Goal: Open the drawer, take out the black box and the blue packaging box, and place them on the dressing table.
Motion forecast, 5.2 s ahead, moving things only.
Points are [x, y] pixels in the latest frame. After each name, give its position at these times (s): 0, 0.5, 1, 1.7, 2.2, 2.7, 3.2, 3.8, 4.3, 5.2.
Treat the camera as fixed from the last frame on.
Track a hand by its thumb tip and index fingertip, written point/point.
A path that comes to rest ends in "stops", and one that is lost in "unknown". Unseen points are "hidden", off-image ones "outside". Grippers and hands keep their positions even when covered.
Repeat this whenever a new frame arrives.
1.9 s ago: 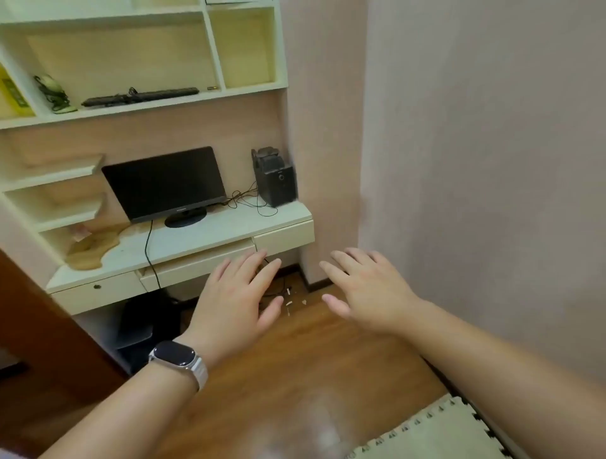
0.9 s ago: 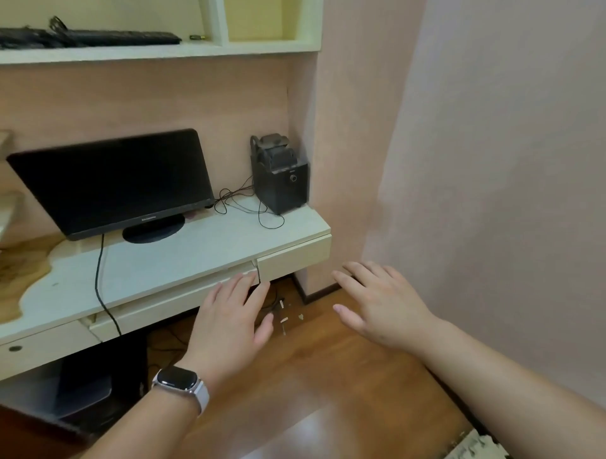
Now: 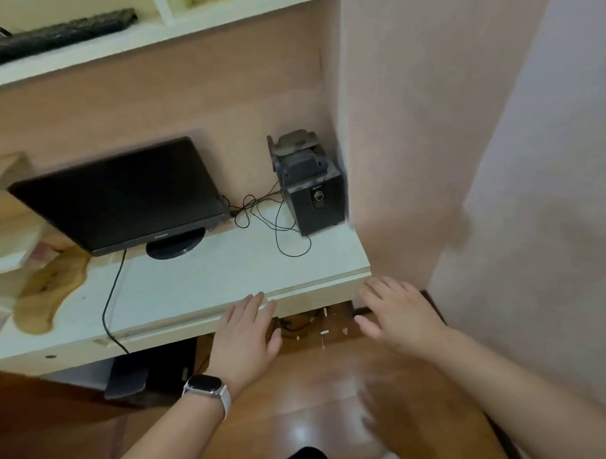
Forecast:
small white drawer: [317, 295] [317, 295] [317, 295] [322, 293] [325, 310] [327, 318] stops
flat black box: hidden hidden hidden hidden [307, 313] [307, 313] [307, 313] [308, 314] [313, 310] [321, 295]
light blue packaging box: hidden hidden hidden hidden [322, 288] [322, 288] [322, 288] [321, 299] [321, 297] [349, 271]
left hand: [275, 334]/[269, 312] [287, 308]/[285, 304] [281, 305]/[269, 303] [283, 293]/[275, 297] [288, 328]/[279, 332] [288, 348]/[280, 352] [310, 312]/[304, 305] [322, 323]/[302, 320] [315, 319]/[307, 320] [319, 299]/[316, 301]
right hand: [361, 320]/[364, 301] [350, 285]/[353, 272] [360, 276]/[375, 271] [359, 274]/[366, 273] [371, 306]/[380, 306] [379, 324]/[387, 324] [348, 310]/[343, 300] [336, 312]/[321, 293] [337, 305]/[330, 300] [357, 288]/[359, 279]

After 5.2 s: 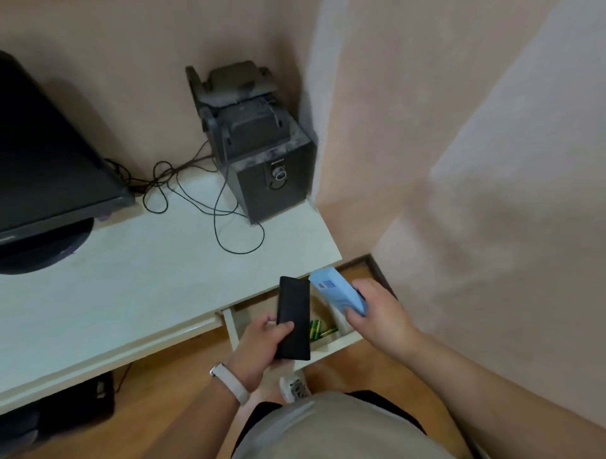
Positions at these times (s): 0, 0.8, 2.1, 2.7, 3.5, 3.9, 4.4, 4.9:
flat black box: [294, 317] outside outside hidden hidden hidden hidden hidden
light blue packaging box: [338, 292] outside hidden hidden hidden hidden hidden hidden
left hand: [292, 324]/[288, 325] outside unknown
right hand: [344, 308]/[346, 293] outside unknown

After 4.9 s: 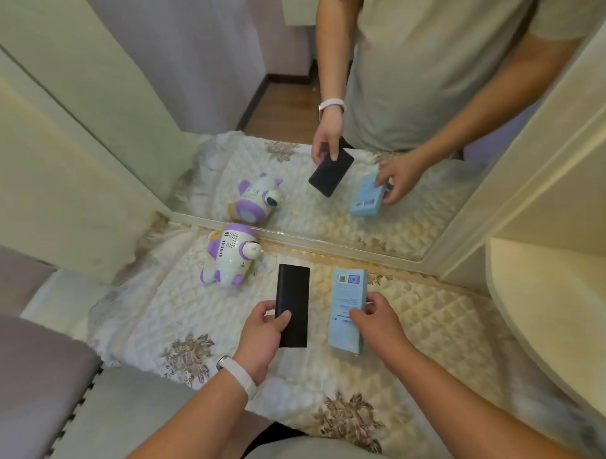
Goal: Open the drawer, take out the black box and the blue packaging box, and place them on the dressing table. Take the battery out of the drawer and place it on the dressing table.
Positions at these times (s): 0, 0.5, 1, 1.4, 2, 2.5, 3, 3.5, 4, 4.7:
flat black box: [293, 305] [317, 286] [316, 290] [316, 288] [316, 288] [316, 288] hidden hidden hidden hidden
light blue packaging box: [347, 309] [359, 303] [362, 303] [362, 299] [362, 299] [362, 299] hidden hidden hidden hidden
left hand: [290, 313]/[286, 308] [315, 290]/[311, 285] [303, 301]/[306, 290] [294, 314]/[288, 297] [184, 435]/[180, 394] outside outside outside unknown
right hand: [353, 310]/[358, 297] [364, 300]/[370, 292] [371, 299]/[379, 302] [357, 302]/[366, 286] [241, 403]/[247, 359] outside outside outside unknown

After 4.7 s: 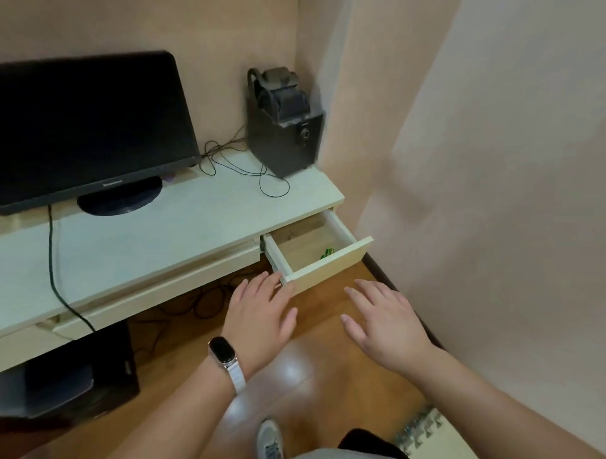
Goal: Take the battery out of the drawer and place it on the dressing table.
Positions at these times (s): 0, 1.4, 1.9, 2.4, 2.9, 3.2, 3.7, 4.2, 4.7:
bunch of green batteries: [328, 254] [335, 234] [332, 241] [330, 242] [334, 241] [331, 240] [329, 241] [323, 239] [309, 228]
left hand: [292, 311]/[289, 290] [333, 251]/[329, 249] [332, 255]/[328, 250] [330, 258]/[325, 253] [333, 253]/[334, 254] [333, 254]/[334, 255] [330, 257]/[331, 256] [319, 253]/[324, 250] [300, 244]/[311, 240]
right hand: [344, 314]/[347, 290] [348, 245]/[353, 239] [346, 245]/[352, 241] [347, 245]/[351, 239] [347, 245]/[352, 239] [347, 245]/[352, 239] [346, 245]/[351, 240] [347, 246]/[350, 239] [322, 245]/[325, 250]

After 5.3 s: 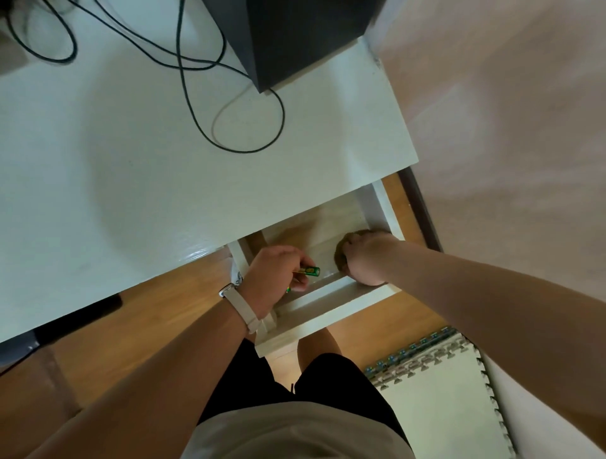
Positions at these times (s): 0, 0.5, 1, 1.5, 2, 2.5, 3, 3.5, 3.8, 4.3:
bunch of green batteries: [305, 274] [305, 275] [315, 262] [315, 258] [329, 268] [327, 266] [274, 301] [276, 253] [265, 256] [258, 260]
single green battery: hidden hidden hidden hidden hidden hidden hidden [313, 284] [300, 280] [301, 287]
left hand: [292, 266]/[313, 268] [295, 261]/[312, 267] [309, 253]/[315, 251] [316, 259]/[310, 255] [337, 257]/[339, 248] [330, 265]/[355, 251] [304, 285]/[311, 283] [289, 243]/[293, 235] [280, 243]/[282, 234] [272, 247]/[277, 236]
right hand: [356, 265]/[350, 256] [358, 272]/[351, 267] [365, 273]/[359, 270] [358, 265]/[357, 266] [375, 267]/[370, 273] [351, 283]/[335, 288] [283, 298]/[309, 269] [338, 259]/[331, 244] [298, 279]/[312, 280] [302, 287]/[319, 293]

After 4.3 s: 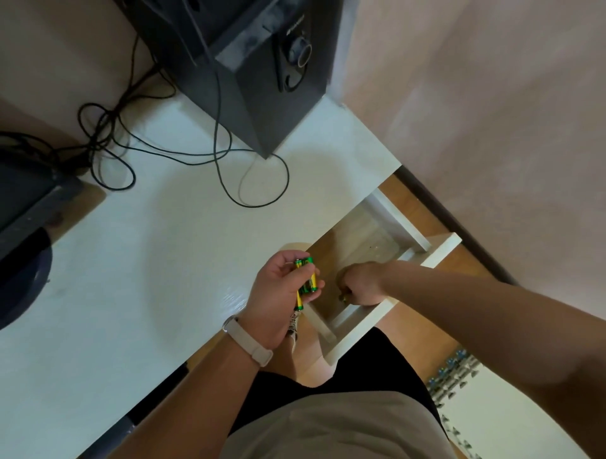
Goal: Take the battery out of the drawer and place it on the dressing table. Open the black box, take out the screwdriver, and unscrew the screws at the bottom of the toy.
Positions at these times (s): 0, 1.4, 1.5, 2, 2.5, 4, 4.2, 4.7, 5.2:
bunch of green batteries: [304, 280] outside outside outside outside outside outside outside outside
single green battery: [345, 297] outside outside outside outside outside outside outside outside
left hand: [311, 267]/[312, 257] outside outside outside outside outside outside outside outside
right hand: [345, 297]/[361, 299] outside outside outside outside outside outside outside outside

